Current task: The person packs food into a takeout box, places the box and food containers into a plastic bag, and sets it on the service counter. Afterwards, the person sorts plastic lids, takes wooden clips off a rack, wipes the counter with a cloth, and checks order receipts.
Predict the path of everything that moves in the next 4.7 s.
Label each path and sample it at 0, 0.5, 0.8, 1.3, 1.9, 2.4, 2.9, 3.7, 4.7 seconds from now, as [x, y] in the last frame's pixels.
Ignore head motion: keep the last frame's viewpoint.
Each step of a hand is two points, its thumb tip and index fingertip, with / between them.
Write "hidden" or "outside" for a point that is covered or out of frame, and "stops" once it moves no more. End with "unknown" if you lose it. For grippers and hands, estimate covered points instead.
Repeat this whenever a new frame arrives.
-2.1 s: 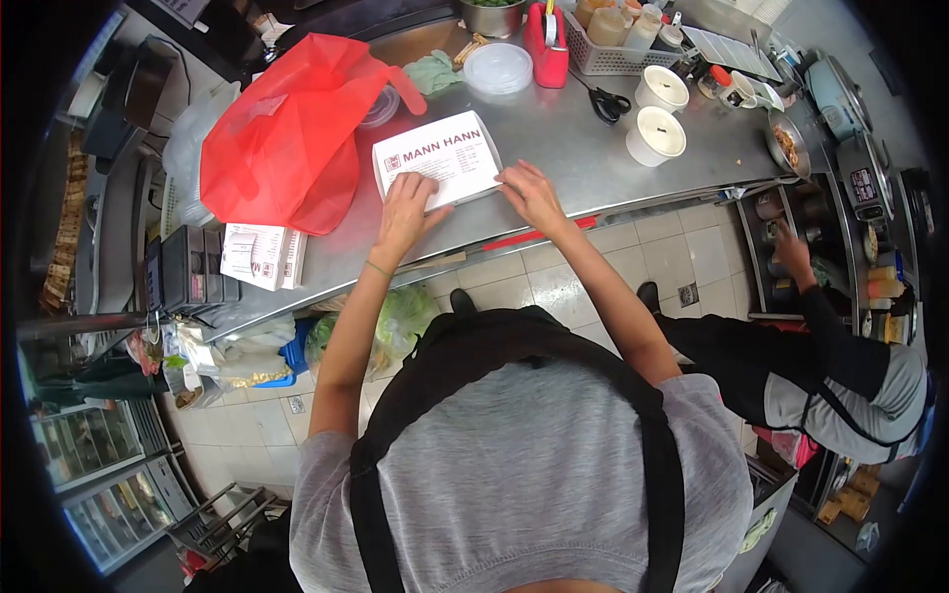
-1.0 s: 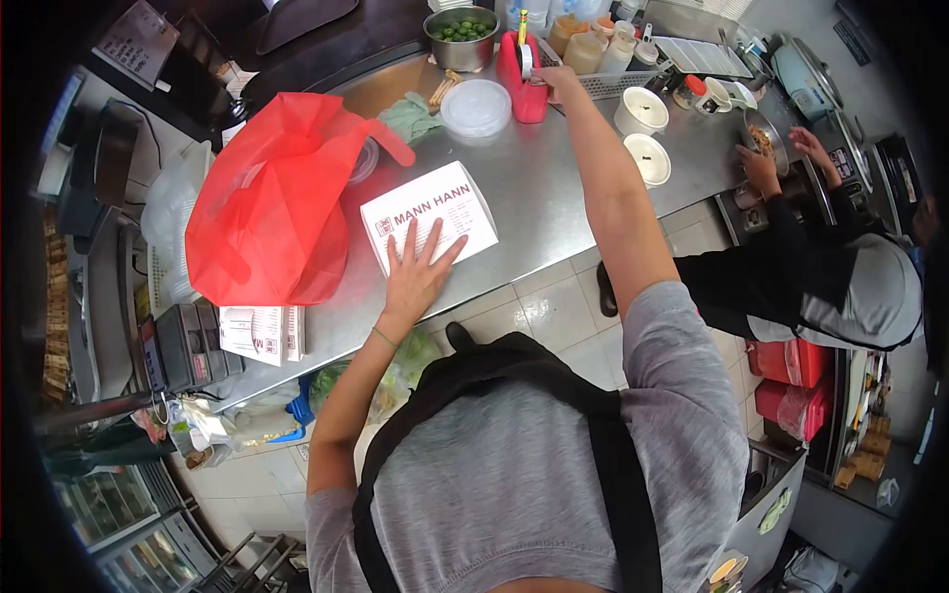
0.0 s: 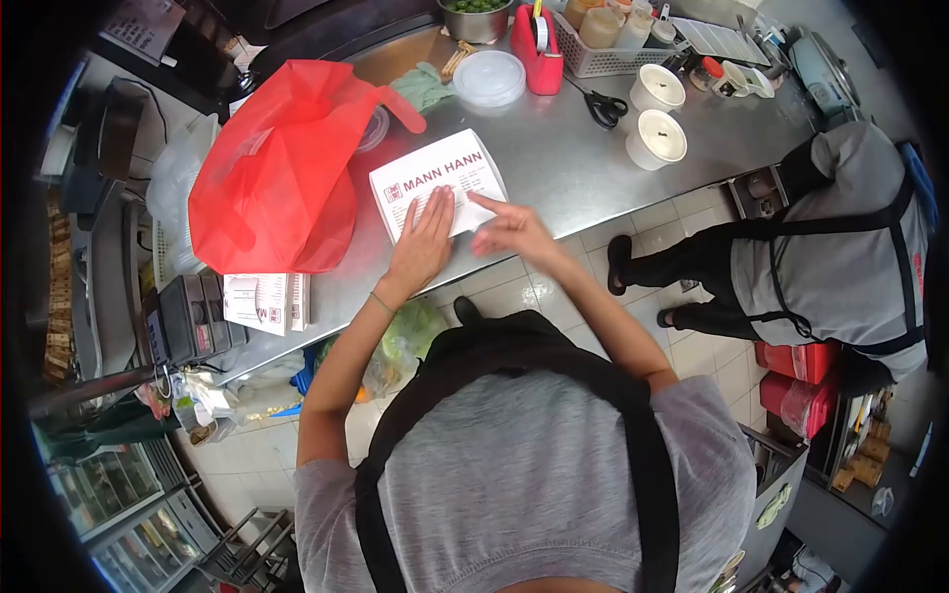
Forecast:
left hand: [448, 239]/[450, 192] [454, 241]/[465, 201] [461, 234]/[467, 191] [382, 197]/[391, 188] [355, 261]/[361, 220] unknown
right hand: [483, 233]/[471, 196] [462, 236]/[490, 185] [473, 249]/[493, 194] [478, 151]/[462, 152] [502, 145]/[509, 134] [546, 110]/[548, 106] [510, 94]/[514, 90] [503, 99]/[502, 99] [275, 86]/[268, 79]

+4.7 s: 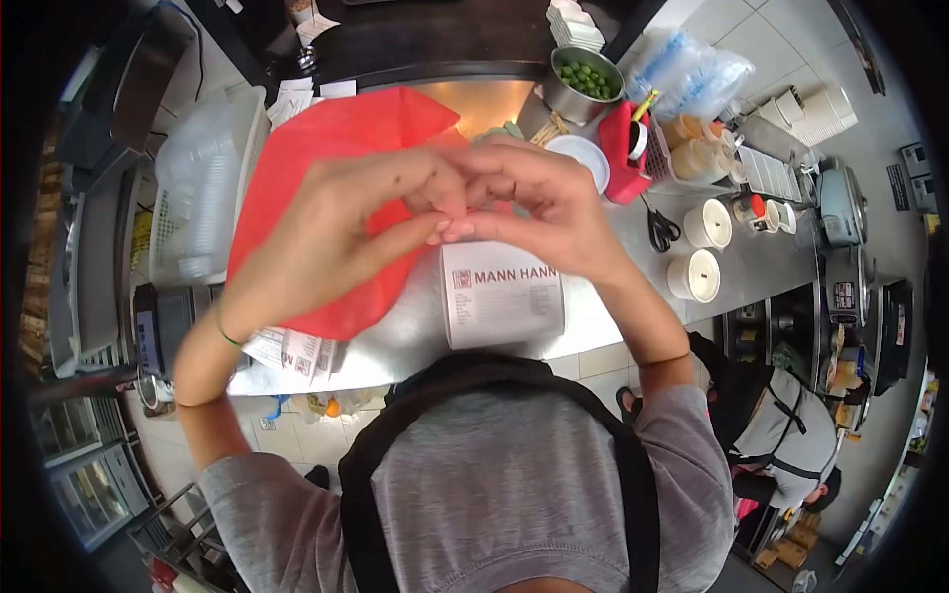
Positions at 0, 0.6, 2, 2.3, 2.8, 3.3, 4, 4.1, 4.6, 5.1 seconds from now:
white Mann Hann takeout box: [503, 292] [503, 292] [504, 316] [505, 312] [522, 294] [561, 277] [365, 221] [313, 208] [343, 173] [331, 171]
large red bag with handles: [334, 185] [334, 185] [334, 185] [334, 185] [334, 185] [347, 212] [469, 161] [395, 134] [337, 233] [334, 218]
thin red rubber band: [449, 225] [510, 235] [505, 311] [504, 301] [521, 289] [563, 261] [349, 207] [302, 198] hidden hidden
left hand: [429, 227]/[451, 195] [429, 268]/[436, 264] [450, 328]/[447, 330] [456, 314]/[451, 313] [498, 297]/[496, 286] [363, 185]/[336, 183] [327, 134]/[327, 103] [285, 99]/[295, 88] [262, 286]/[271, 261] [275, 331]/[300, 320]
right hand: [475, 219]/[460, 195] [579, 252]/[585, 246] [554, 313]/[565, 313] [555, 294]/[558, 293] [579, 270]/[552, 262] [617, 281]/[580, 261] [453, 160]/[379, 174] [392, 149]/[330, 167] [387, 130]/[367, 135] [342, 139]/[333, 139]

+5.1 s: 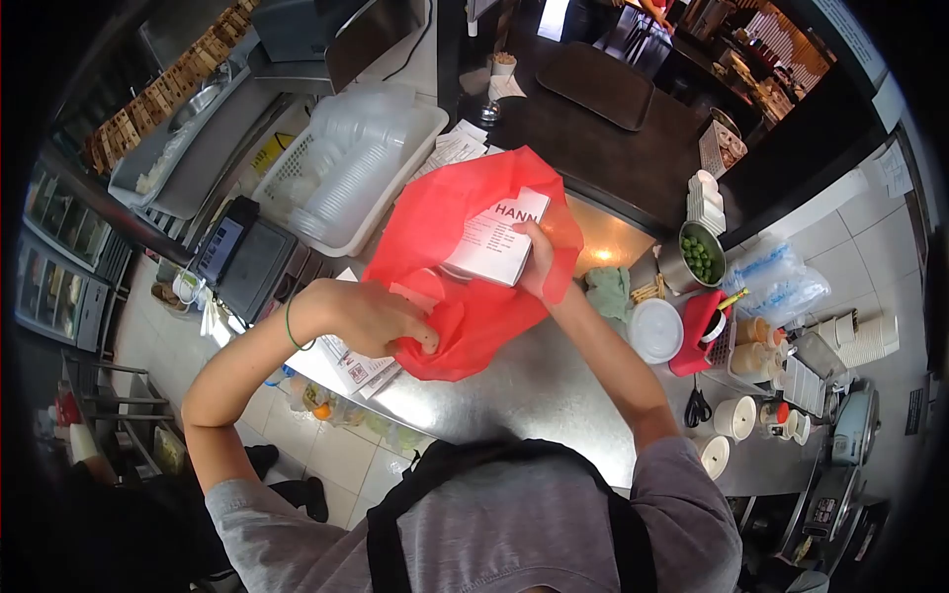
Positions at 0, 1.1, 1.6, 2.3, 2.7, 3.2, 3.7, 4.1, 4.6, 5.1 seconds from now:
white Mann Hann takeout box: [497, 240] [515, 258] stops
stack of flat white boxes with receipt: [360, 363] [360, 363] [360, 363] [345, 347] [345, 355] [356, 354] stops
left hand: [391, 342]/[416, 346] [392, 408]/[407, 390] [255, 341]/[259, 312] [330, 372]/[326, 363] [317, 379]/[318, 367] [336, 394]/[325, 383] [499, 481]/[494, 477] [515, 500]/[504, 494] [585, 429]/[591, 419] [573, 431]/[578, 421]
right hand: [518, 219]/[505, 211] [631, 202]/[618, 175] [568, 410]/[538, 413] [381, 383]/[395, 365] [373, 378]/[384, 351] [444, 440]/[439, 434] [588, 498]/[587, 481] [584, 418]/[593, 401] [614, 421]/[625, 405] [607, 436]/[616, 421]

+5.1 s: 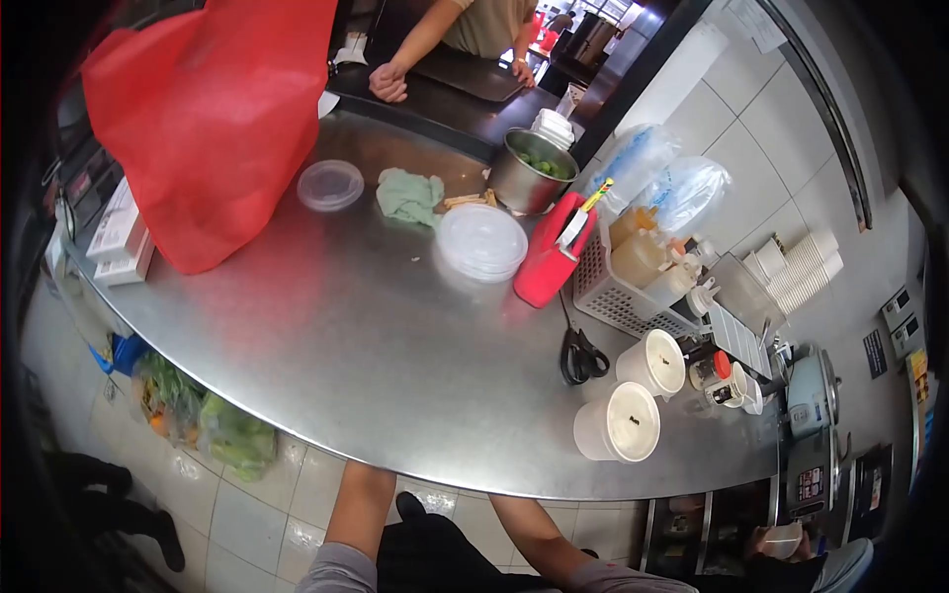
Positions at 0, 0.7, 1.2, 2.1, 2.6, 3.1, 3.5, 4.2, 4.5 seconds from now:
large red bag with handles: [208, 126] [208, 126] [208, 126] [208, 126] [208, 126] [208, 126] [208, 126] [220, 135] [253, 105]
stack of flat white boxes with receipt: [119, 237] [119, 237] [119, 237] [119, 237] [122, 215] [72, 271] hidden hidden [171, 7]
folded red bag: hidden hidden [386, 546] [445, 14] hidden hidden hidden hidden hidden
left hand: [397, 420]/[404, 407] [401, 424]/[401, 410] outside/[419, 592] unknown
right hand: [453, 429]/[466, 409] [452, 438]/[465, 419] [396, 550]/[384, 526] [462, 55]/[452, 59] [124, 204]/[151, 213] [59, 241]/[110, 234] unknown

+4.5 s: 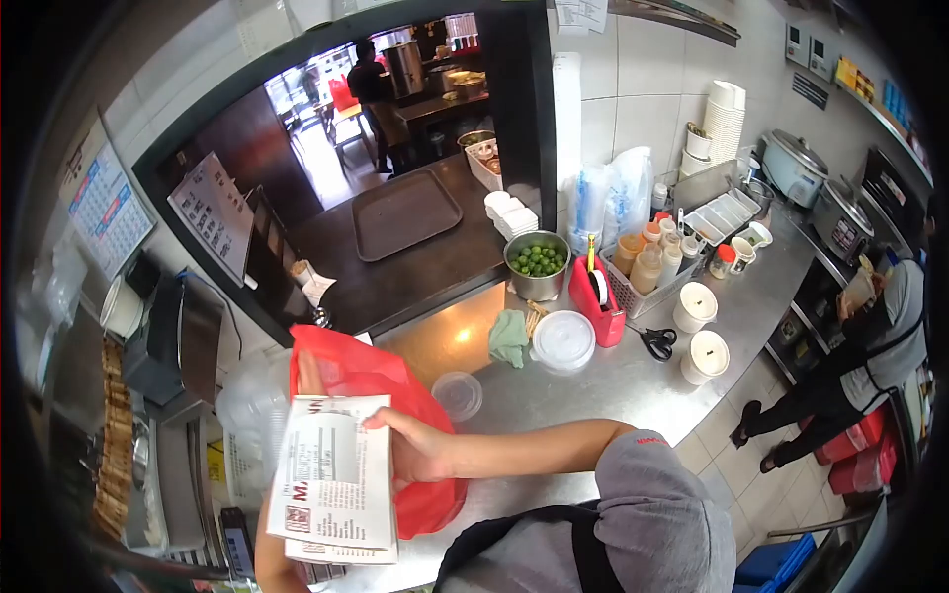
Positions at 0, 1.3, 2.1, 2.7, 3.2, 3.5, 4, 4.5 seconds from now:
large red bag with handles: [393, 423] [361, 444] [365, 438] [375, 446] [395, 486] [442, 514] [483, 481] [461, 455]
stack of flat white boxes with receipt: [335, 477] [347, 404] [349, 398] [355, 394] [393, 472] [468, 518] [497, 450] [478, 434]
round lidded food cup: hidden [366, 474] [366, 474] [375, 500] [384, 522] [391, 511] [401, 495] [404, 486]
left hand: [348, 409]/[342, 370] [383, 566]/[400, 532] [339, 548]/[356, 497] [395, 515]/[389, 501] [365, 536]/[357, 525] [357, 554]/[348, 545] [348, 493]/[341, 484] [347, 479]/[338, 466]
right hand: [368, 414]/[340, 438] [370, 385]/[367, 380] [404, 377]/[388, 376] [400, 353]/[386, 363] [451, 417]/[433, 421] [520, 456]/[494, 443] [525, 453]/[511, 445] [561, 360]/[551, 349]

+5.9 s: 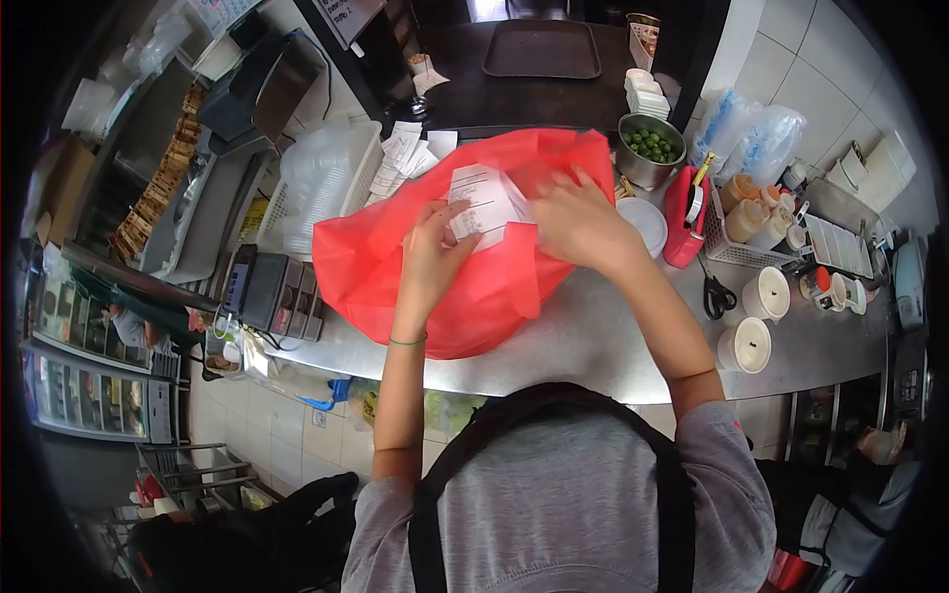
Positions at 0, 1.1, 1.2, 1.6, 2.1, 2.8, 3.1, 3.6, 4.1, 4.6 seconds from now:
large red bag with handles: [460, 245] [448, 248] [446, 245] [449, 262] [463, 283] [457, 293] [448, 277] [447, 279] [442, 279] [446, 287]
round lidded food cup: hidden hidden hidden [422, 280] [406, 279] stops
left hand: [473, 239]/[464, 199] [404, 292]/[398, 265] [411, 289]/[397, 244] [414, 287]/[407, 252] [421, 298]/[424, 266] [423, 356]/[433, 349] [451, 333]/[465, 317] [414, 358]/[431, 347] [434, 279]/[442, 255] [449, 263]/[452, 265]
right hand: [539, 237]/[521, 189] [458, 298]/[455, 293] [458, 316]/[460, 312] [474, 322]/[473, 314] [486, 359]/[472, 348] [490, 343]/[479, 333] [470, 350]/[465, 342] [735, 249]/[752, 238] [746, 287]/[776, 253] [640, 186]/[606, 194]

